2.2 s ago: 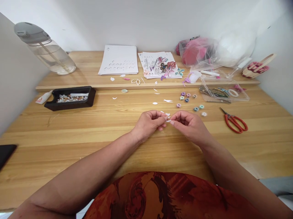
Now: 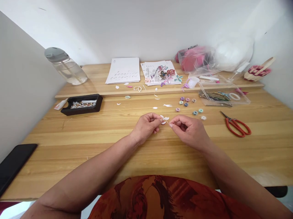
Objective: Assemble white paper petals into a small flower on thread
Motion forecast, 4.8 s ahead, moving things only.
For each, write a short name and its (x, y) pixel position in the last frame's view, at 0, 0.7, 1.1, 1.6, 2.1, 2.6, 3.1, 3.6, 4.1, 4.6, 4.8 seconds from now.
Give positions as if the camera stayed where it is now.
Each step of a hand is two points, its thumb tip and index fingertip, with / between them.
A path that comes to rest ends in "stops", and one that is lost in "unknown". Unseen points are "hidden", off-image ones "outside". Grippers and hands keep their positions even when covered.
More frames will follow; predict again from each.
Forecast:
white paper petal piece on thread: (164, 122) (166, 125) (165, 127) (164, 127) (162, 128) (163, 128) (161, 128) (164, 134) (164, 131) (164, 135) (165, 136)
left hand: (166, 119)/(161, 121) (170, 123)/(162, 125) (169, 125)/(163, 127) (166, 126)/(161, 127) (165, 125)/(160, 126) (165, 125)/(161, 127) (163, 124)/(159, 127) (166, 131)/(163, 134) (166, 129)/(163, 130) (165, 133)/(163, 134) (167, 134)/(164, 135)
right hand: (171, 125)/(171, 126) (170, 127)/(170, 124) (167, 127)/(168, 128) (165, 129)/(167, 130) (164, 129)/(166, 131) (167, 124)/(167, 128) (165, 131)/(166, 133) (171, 126)/(169, 128) (166, 127)/(167, 130) (168, 129)/(167, 130) (168, 126)/(169, 128)

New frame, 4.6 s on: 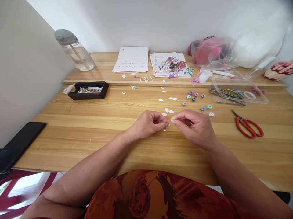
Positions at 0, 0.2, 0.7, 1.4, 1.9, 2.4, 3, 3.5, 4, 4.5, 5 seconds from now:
white paper petal piece on thread: (168, 126) (169, 127) (164, 123) (167, 122) (166, 127) (167, 120) (164, 117) (164, 117) (164, 117) (166, 122) (165, 118)
left hand: (170, 124)/(167, 126) (172, 125)/(169, 126) (166, 120)/(163, 122) (170, 121)/(166, 121) (168, 126)/(166, 127) (169, 116)/(166, 119) (167, 115)/(163, 117) (167, 115)/(163, 117) (167, 114)/(163, 117) (166, 123)/(165, 123) (167, 116)/(164, 118)
right hand: (174, 120)/(173, 122) (173, 118)/(174, 120) (174, 121)/(173, 122) (171, 121)/(172, 124) (172, 124)/(171, 126) (171, 119)/(171, 120) (172, 122)/(168, 117) (172, 122)/(167, 116) (171, 123)/(167, 119) (174, 121)/(169, 121) (170, 122)/(171, 123)

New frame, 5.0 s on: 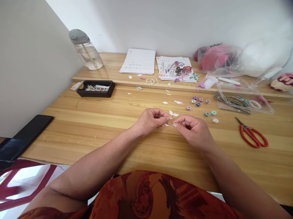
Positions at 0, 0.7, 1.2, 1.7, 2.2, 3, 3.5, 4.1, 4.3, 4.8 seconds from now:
white paper petal piece on thread: (169, 120) (172, 127) (170, 127) (170, 122) (171, 130) (172, 131) (169, 124) (170, 122) (170, 127) (170, 121)
left hand: (172, 119)/(168, 120) (174, 125)/(172, 126) (169, 126)/(169, 127) (172, 121)/(169, 122) (171, 129)/(170, 130) (172, 130)/(171, 130) (170, 123)/(168, 123) (172, 120)/(169, 121) (172, 125)/(170, 126) (173, 119)/(169, 121)

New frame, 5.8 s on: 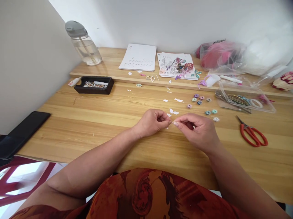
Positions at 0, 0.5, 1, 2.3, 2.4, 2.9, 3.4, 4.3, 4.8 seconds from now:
left hand: (172, 123)/(170, 123) (175, 118)/(171, 120) (174, 125)/(172, 127) (172, 119)/(168, 120) (172, 122)/(170, 123) (175, 119)/(171, 121) (173, 124)/(170, 124) (175, 116)/(170, 119) (176, 118)/(173, 117)
right hand: (177, 123)/(175, 124) (174, 119)/(175, 122) (176, 119)/(174, 121) (177, 122)/(175, 124) (178, 122)/(175, 123) (175, 121)/(175, 122) (178, 121)/(176, 123) (173, 118)/(174, 120) (175, 118)/(175, 121)

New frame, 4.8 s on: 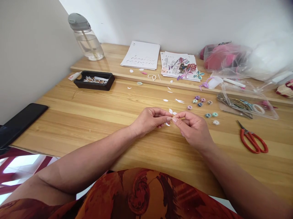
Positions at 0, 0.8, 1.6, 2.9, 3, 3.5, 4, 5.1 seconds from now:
white paper petal piece on thread: (171, 120) (170, 121) (170, 122) (168, 119) (168, 120) (167, 130) (168, 120) (167, 120)
left hand: (174, 119)/(172, 117) (173, 115)/(169, 121) (173, 120)/(169, 121) (169, 117)/(167, 119) (169, 119)/(167, 119) (168, 128)/(167, 130) (170, 118)/(167, 119) (169, 119)/(167, 120)
right hand: (173, 118)/(174, 121) (173, 119)/(174, 122) (172, 120)/(173, 123) (173, 124)/(170, 125) (174, 124)/(171, 125) stops

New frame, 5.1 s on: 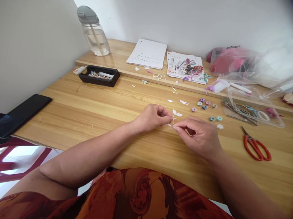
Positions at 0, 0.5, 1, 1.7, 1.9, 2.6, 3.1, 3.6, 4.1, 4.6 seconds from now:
white paper petal piece on thread: (172, 121) (175, 127) (172, 125) (173, 121) (172, 122) (174, 129) (172, 122) (174, 132) (172, 120) (174, 130)
left hand: (174, 120)/(171, 120) (177, 126)/(175, 127) (174, 124)/(172, 125) (176, 120)/(172, 121) (173, 121)/(171, 122) (176, 128)/(174, 129) (173, 121)/(171, 121) (174, 130)/(174, 132) (174, 119)/(171, 120) (175, 129)/(174, 131)
right hand: (178, 127)/(175, 129) (179, 122)/(179, 124) (180, 125)/(178, 126) (177, 126)/(176, 128) (179, 126)/(177, 127) (178, 123)/(178, 124) (179, 126)/(177, 126) (178, 123)/(178, 124) (177, 127)/(174, 129) (179, 125)/(178, 126)

